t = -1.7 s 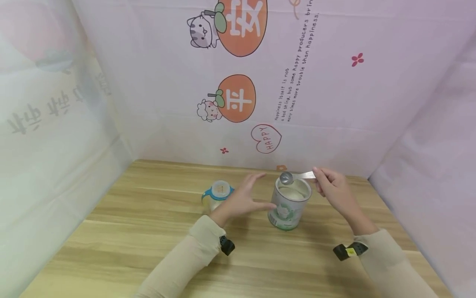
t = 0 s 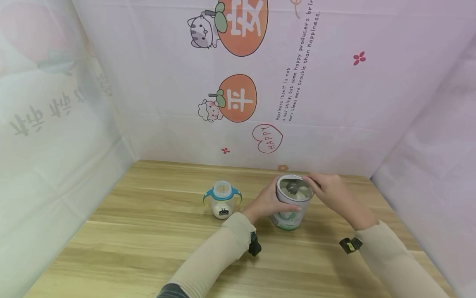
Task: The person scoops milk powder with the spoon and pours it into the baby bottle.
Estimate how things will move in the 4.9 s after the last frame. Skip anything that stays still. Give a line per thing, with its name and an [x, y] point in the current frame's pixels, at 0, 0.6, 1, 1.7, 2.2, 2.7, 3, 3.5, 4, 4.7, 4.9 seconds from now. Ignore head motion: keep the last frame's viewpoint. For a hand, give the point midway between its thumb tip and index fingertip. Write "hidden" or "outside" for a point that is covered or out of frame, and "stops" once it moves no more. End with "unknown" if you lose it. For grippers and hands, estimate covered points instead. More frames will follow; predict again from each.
right hand: [310, 183] [305, 186] [301, 192] [299, 193] [307, 182] [315, 181] [321, 181] stops

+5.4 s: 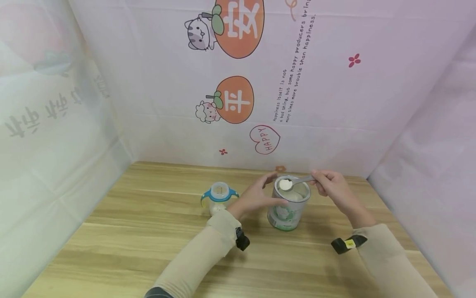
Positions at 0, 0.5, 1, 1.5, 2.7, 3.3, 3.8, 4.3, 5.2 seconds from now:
metal measuring spoon: [296, 182] [290, 179] [283, 178] [271, 177] [247, 178] [235, 178] [230, 182] [227, 186] [227, 189]
left hand: [287, 186] [281, 183] [267, 179] [249, 178] [230, 193] stops
right hand: [316, 178] [310, 176] [302, 175] [288, 172] [265, 175] [251, 176] [244, 180] [239, 186] [239, 193]

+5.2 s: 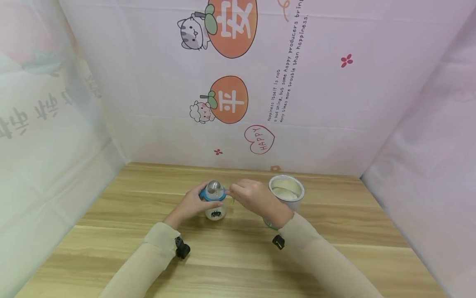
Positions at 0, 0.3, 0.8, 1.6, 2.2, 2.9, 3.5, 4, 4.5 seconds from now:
metal measuring spoon: [221, 190] [221, 190] [222, 189] [225, 180] [234, 177] [256, 174] [282, 172] [290, 175] [292, 181]
left hand: [224, 193] [224, 192] [224, 193] [224, 192] [225, 192] [230, 184] [251, 180] [270, 186] [283, 190]
right hand: [233, 193] [234, 194] [235, 194] [240, 181] [252, 176] [275, 172] [302, 169] [311, 174] [311, 179]

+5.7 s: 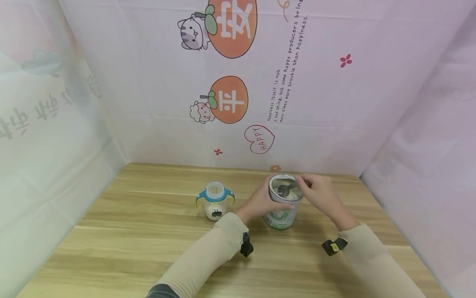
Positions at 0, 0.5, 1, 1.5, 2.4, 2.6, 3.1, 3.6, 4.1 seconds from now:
metal measuring spoon: [290, 187] [286, 188] [280, 190] [283, 195] [287, 189] [287, 189] [290, 186] [292, 184] [293, 183]
right hand: [301, 181] [298, 186] [287, 185] [282, 193] [296, 184] [298, 183] [302, 181] [307, 179] [310, 179]

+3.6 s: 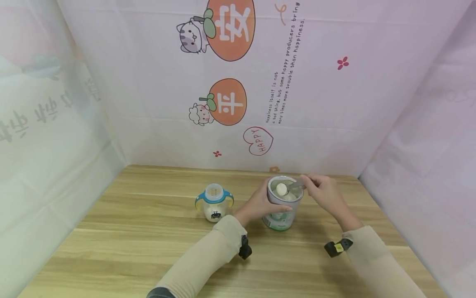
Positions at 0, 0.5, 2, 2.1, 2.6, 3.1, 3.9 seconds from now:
metal measuring spoon: [291, 185] [292, 184] [288, 178] [287, 178] [277, 176] [265, 177] [237, 179]
left hand: [290, 192] [290, 192] [274, 188] [272, 187] [245, 181] [225, 189] [224, 195]
right hand: [305, 180] [309, 181] [306, 176] [305, 176] [296, 175] [282, 175] [254, 178]

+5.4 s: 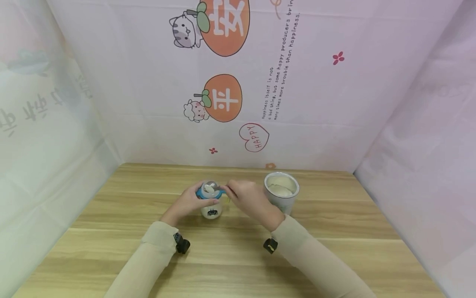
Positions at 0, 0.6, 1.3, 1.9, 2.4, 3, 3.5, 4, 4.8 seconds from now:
metal measuring spoon: [218, 188] [217, 189] [217, 188] [217, 188] [218, 187] [221, 181] [227, 181] [242, 179] [273, 171]
right hand: [229, 190] [229, 196] [230, 196] [229, 196] [231, 191] [234, 183] [242, 181] [258, 177] [291, 171]

